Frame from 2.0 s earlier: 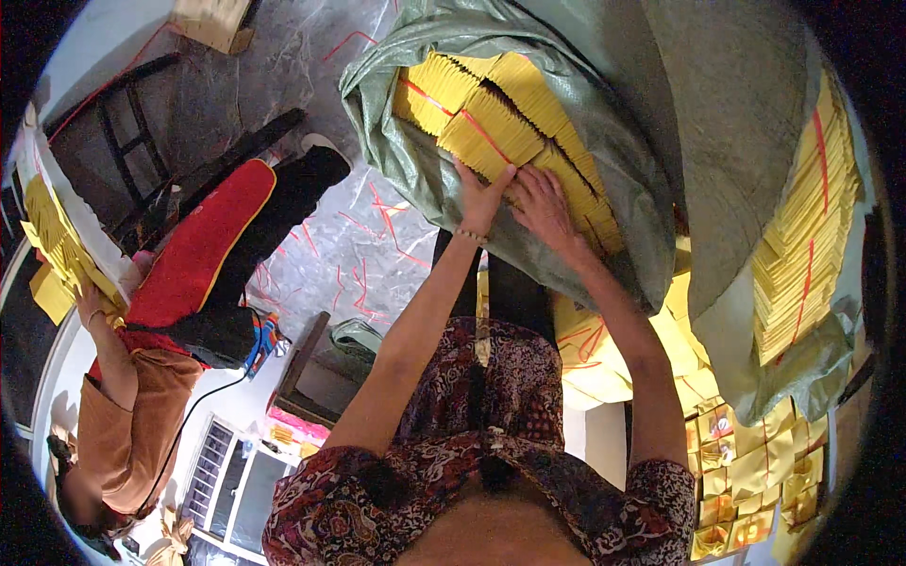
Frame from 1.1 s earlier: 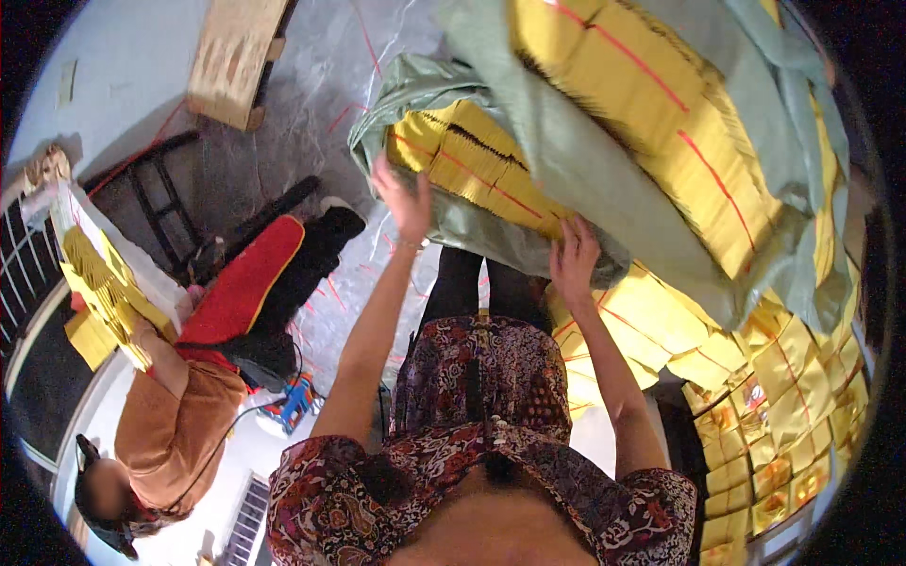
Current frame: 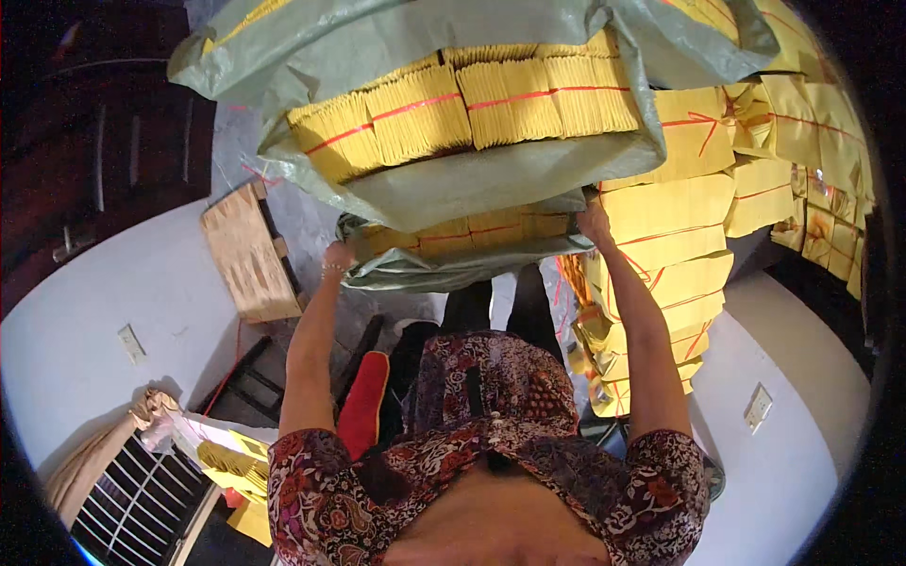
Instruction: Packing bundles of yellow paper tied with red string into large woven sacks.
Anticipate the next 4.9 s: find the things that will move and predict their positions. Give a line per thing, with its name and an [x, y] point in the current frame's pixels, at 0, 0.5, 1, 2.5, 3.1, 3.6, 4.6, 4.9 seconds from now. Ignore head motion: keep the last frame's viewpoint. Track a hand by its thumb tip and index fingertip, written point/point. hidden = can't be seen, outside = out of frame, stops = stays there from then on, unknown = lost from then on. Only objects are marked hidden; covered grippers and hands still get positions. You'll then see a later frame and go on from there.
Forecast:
green woven sack: [460, 243] [448, 252] [454, 239] [501, 252] [504, 261] [477, 263] [451, 224] [429, 225]
left hand: [353, 246]/[341, 252] [328, 251]/[323, 260] [483, 231]/[467, 224] [489, 230]/[488, 209] [534, 244]/[533, 227] [550, 232]/[542, 219] [424, 237]/[403, 233] [401, 231]/[386, 228]
right hand: [577, 211]/[584, 212] [571, 222]/[573, 220] [542, 230]/[557, 220] [547, 207]/[547, 184] [566, 251]/[588, 237] [589, 254]/[590, 252] [436, 226]/[434, 214] [444, 251]/[435, 237]

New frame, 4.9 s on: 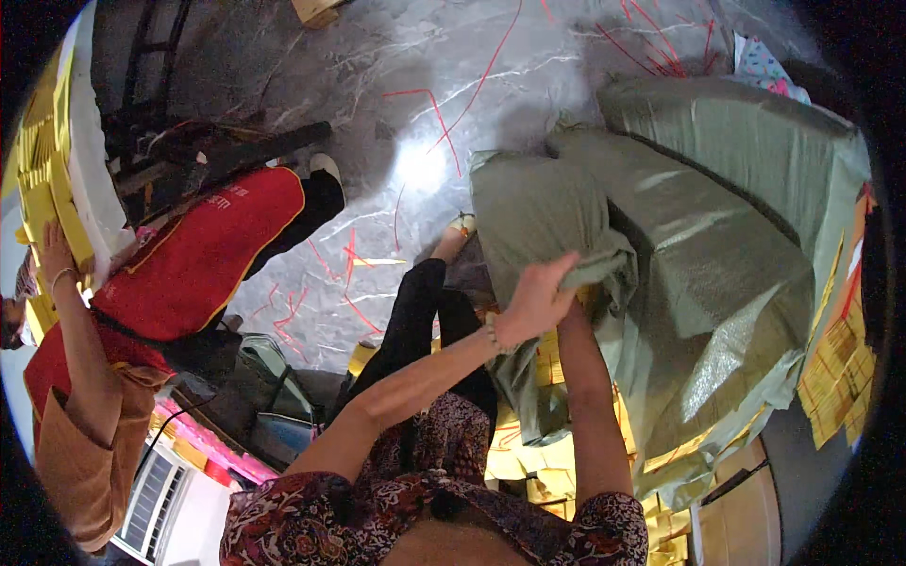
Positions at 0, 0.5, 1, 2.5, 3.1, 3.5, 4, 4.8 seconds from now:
green woven sack: [552, 269] [547, 254] [658, 330] [672, 463] [628, 407] [758, 362] stops
left hand: [570, 272]/[569, 239] [593, 243]/[583, 216] [500, 153]/[508, 159] [563, 115]/[563, 103] [574, 102]/[573, 102] [682, 19]/[683, 24] unknown
right hand: [490, 248]/[500, 225] [443, 265]/[449, 235] [533, 239]/[551, 222] [475, 271]/[538, 262] [473, 231]/[481, 231] [479, 210]/[478, 219] [836, 222]/[832, 223] unknown

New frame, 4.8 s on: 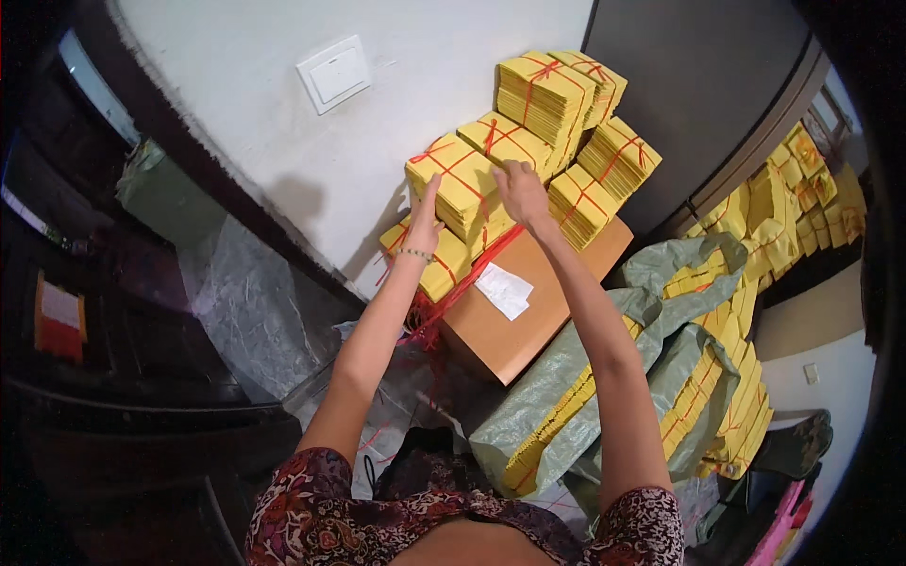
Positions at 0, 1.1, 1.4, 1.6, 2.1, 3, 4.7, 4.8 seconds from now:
yellow paper bundle tied with red string: [456, 181] [666, 346] [708, 384] [709, 379] [716, 382] stops
yellow paper bundle tied with red string: [428, 258] [428, 258] [428, 258] [428, 258] [428, 258] [466, 272] [682, 423] [682, 423]
left hand: [435, 181]/[429, 188] [645, 346]/[647, 338] [701, 395]/[696, 377] [702, 396]/[694, 378] [519, 312]/[513, 300] [436, 287]/[438, 271] [563, 118]/[555, 82] [561, 119]/[556, 85]
right hand: [498, 177]/[508, 172] [682, 370]/[695, 361] [724, 403]/[725, 395] [725, 394]/[723, 388] [677, 324]/[680, 315] [490, 305]/[506, 283] [594, 255]/[595, 247] [593, 247]/[595, 240]

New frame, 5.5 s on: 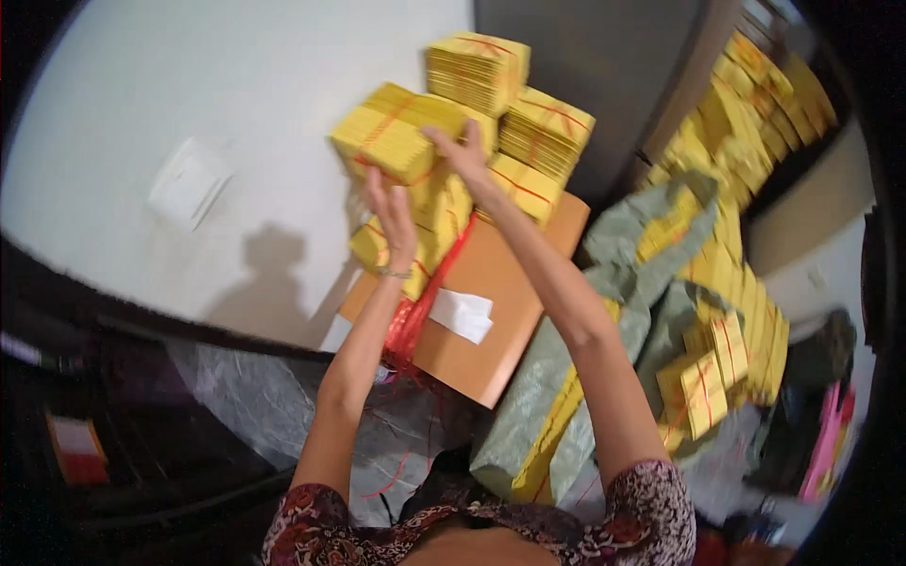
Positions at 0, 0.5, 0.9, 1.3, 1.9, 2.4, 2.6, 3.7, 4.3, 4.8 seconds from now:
yellow paper bundle tied with red string: [396, 132] [595, 198] [752, 356] [733, 377] [741, 370] stops
yellow paper bundle tied with red string: [412, 177] [412, 177] [412, 177] [412, 177] [403, 178] [376, 216] [379, 217] [658, 425] [680, 420] [680, 420]
yellow paper bundle tied with red string: [385, 255] [385, 255] [385, 255] [385, 255] [385, 255] [385, 255] [385, 255] [385, 255] [401, 249] [408, 250]
left hand: [402, 191]/[372, 169] [579, 265]/[554, 224] [724, 401]/[735, 346] [666, 373]/[682, 343] [445, 186]/[432, 156] [373, 246]/[343, 234] [370, 243]/[348, 234] [519, 337]/[506, 319] [399, 236]/[380, 235] [405, 242]/[393, 255]
right hand: [427, 130]/[450, 120] [610, 236]/[652, 230] [750, 390]/[759, 396] [743, 409]/[741, 414] [587, 314]/[594, 297] [432, 184]/[429, 188] [403, 218]/[411, 209] [683, 436]/[702, 428] [542, 214]/[546, 203] [519, 205]/[526, 198]

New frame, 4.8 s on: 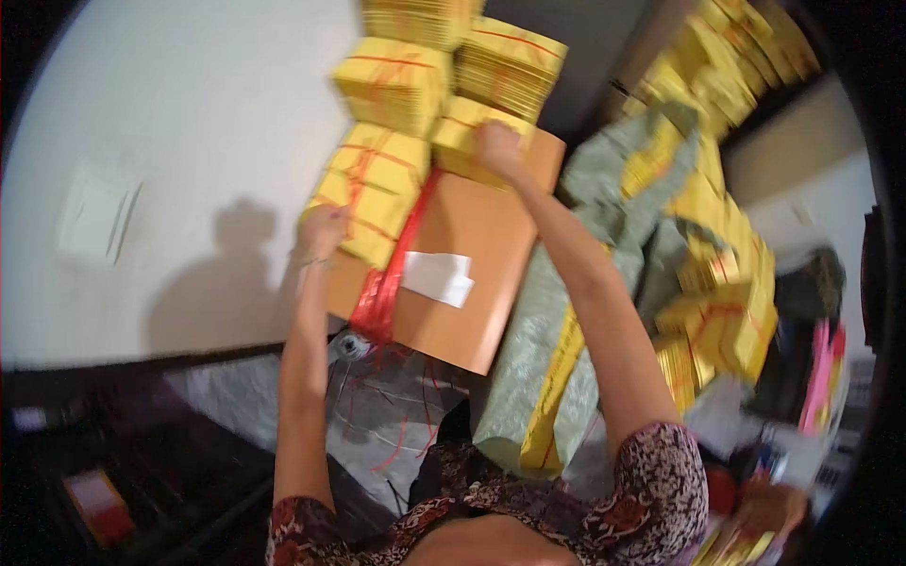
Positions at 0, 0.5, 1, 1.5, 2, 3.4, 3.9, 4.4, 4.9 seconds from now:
green woven sack: [705, 356] [705, 356] [705, 356] [705, 356] [705, 356] [705, 356] [705, 356] [705, 356] [683, 379]
yellow paper bundle tied with red string: [354, 219] [359, 256] [615, 421] [755, 454] [786, 423] [784, 313] [757, 325] [701, 354] [695, 354]
yellow paper bundle tied with red string: [481, 141] [552, 262] [718, 468] [739, 443] [756, 400] [723, 249] [739, 260] stops
left hand: [351, 209]/[340, 225] [323, 244]/[318, 254] [562, 385]/[551, 389] [710, 433]/[708, 432] [747, 423]/[742, 425] [749, 324]/[744, 326] [721, 340]/[722, 344] [655, 377]/[651, 370] [655, 361]/[637, 367]
right hand: [477, 147]/[484, 137] [534, 257]/[544, 259] [703, 464]/[703, 462] [735, 439]/[733, 444] [757, 392]/[755, 398] [717, 242]/[717, 242] [723, 296]/[707, 304] [675, 331]/[660, 325] [674, 299]/[672, 280]

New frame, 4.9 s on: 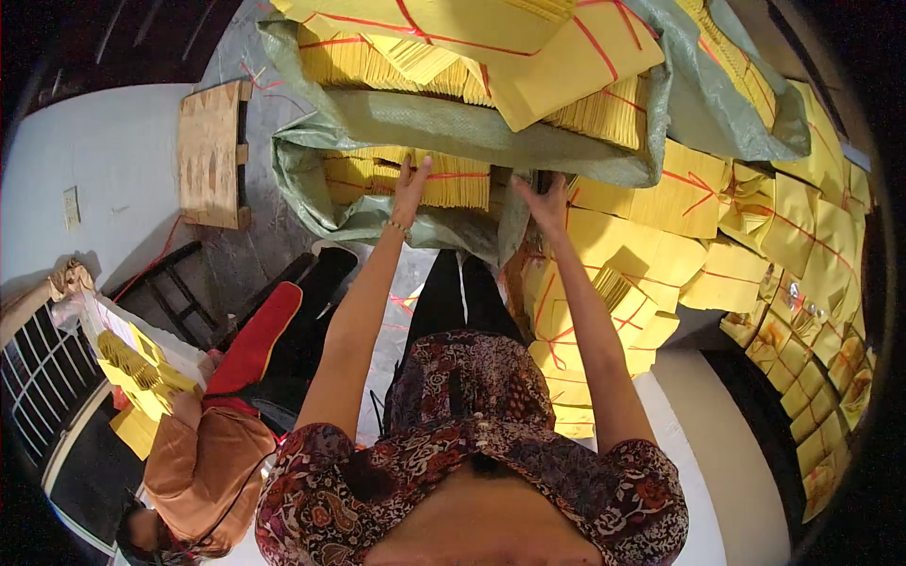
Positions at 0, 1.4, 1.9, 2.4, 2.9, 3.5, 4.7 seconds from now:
green woven sack: [403, 191] [408, 195] [416, 194] [445, 201] [432, 198] stops
yellow paper bundle tied with red string: [453, 184] [497, 192] [505, 193] [521, 186] stops
yellow paper bundle tied with red string: [620, 304] [620, 304] [620, 304] [620, 304] [620, 304] [598, 297] [412, 210]
left hand: [426, 159]/[412, 156] [493, 179]/[486, 162] [495, 189]/[498, 163] [522, 240]/[478, 191] [547, 296]/[555, 273] [597, 309]/[578, 268] [431, 191]/[419, 186]
right hand: [530, 178]/[556, 168] [558, 179]/[557, 169] [539, 224]/[553, 209] [585, 242]/[584, 238] [622, 280]/[625, 276] [623, 314]/[615, 303] [441, 221]/[419, 223]

